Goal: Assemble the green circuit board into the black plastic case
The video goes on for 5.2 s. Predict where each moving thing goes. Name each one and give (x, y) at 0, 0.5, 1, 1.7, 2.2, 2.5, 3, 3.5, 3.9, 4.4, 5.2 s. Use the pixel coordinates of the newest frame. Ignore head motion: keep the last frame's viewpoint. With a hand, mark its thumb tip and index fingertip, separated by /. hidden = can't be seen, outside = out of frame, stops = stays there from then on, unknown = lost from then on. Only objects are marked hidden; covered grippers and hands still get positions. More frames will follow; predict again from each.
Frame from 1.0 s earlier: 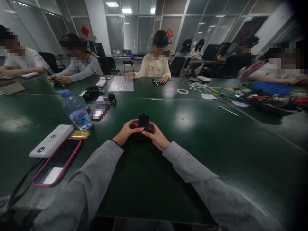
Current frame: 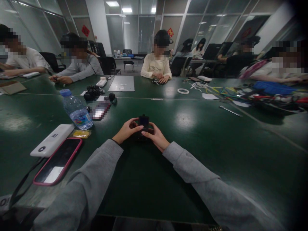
black plastic case: (144, 125) (143, 125) (142, 125) (142, 125) (143, 125) (143, 127) (145, 127) (164, 113) (155, 122) (156, 122) (160, 119)
left hand: (142, 128)/(141, 119) (141, 127)/(140, 120) (141, 127)/(141, 121) (141, 127)/(140, 121) (140, 123)/(139, 119) (138, 122)/(139, 118) (138, 122)/(139, 118) (136, 120)/(139, 118) stops
right hand: (143, 133)/(145, 122) (143, 132)/(145, 122) (144, 130)/(144, 123) (143, 131)/(144, 126) (145, 129)/(146, 123) (145, 129)/(145, 125) (142, 134)/(147, 121) (161, 121)/(173, 108) (154, 126)/(159, 117) (156, 124)/(160, 117) (158, 124)/(166, 115)

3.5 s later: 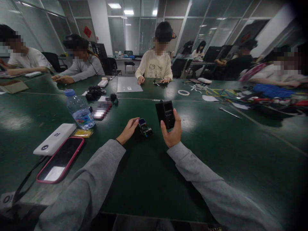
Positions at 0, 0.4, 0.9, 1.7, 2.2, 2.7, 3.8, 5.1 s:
black plastic case: (166, 114) (156, 122) (157, 122) (161, 120) (160, 121) (158, 120) (162, 120) (162, 120)
right hand: (163, 122)/(175, 109) (155, 127)/(160, 118) (157, 125)/(161, 118) (159, 124)/(167, 116) (166, 121)/(168, 120) (159, 124)/(161, 118) (146, 136)/(146, 125) (145, 136)/(147, 124)

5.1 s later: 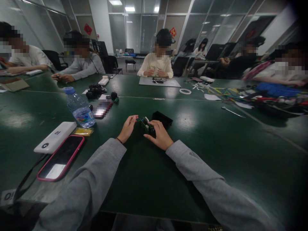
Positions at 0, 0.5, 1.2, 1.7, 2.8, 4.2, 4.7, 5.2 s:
black plastic case: (163, 119) (163, 119) (163, 119) (163, 119) (163, 119) (201, 131) hidden hidden
right hand: (145, 135)/(148, 123) (150, 133)/(146, 125) (154, 127)/(151, 123) (151, 127)/(152, 121) (148, 133)/(148, 124) (209, 140)/(207, 132) unknown

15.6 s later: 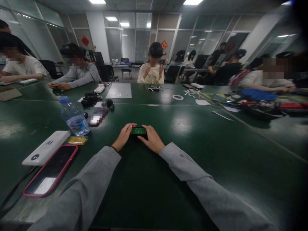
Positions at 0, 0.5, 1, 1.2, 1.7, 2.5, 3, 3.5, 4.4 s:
black plastic case: (139, 133) (138, 133) (139, 133) (139, 134) (139, 133) (139, 134) (139, 134) (139, 134) (137, 141)
green circuit board: (139, 130) (138, 130) (139, 130) (139, 130) (139, 130) (139, 130) (139, 131) (138, 131) (137, 138)
left hand: (132, 125)/(137, 125) (132, 125)/(136, 125) (132, 125)/(137, 126) (132, 125)/(137, 126) (132, 125)/(137, 126) (132, 125)/(137, 126) (132, 125)/(137, 126) (132, 125)/(137, 126) (128, 134)/(131, 133)
right hand: (139, 137)/(142, 125) (139, 137)/(142, 125) (139, 137)/(142, 125) (139, 137)/(143, 125) (139, 137)/(145, 128) (139, 137)/(144, 128) (139, 137)/(144, 129) (139, 137)/(143, 128) (138, 145)/(143, 134)

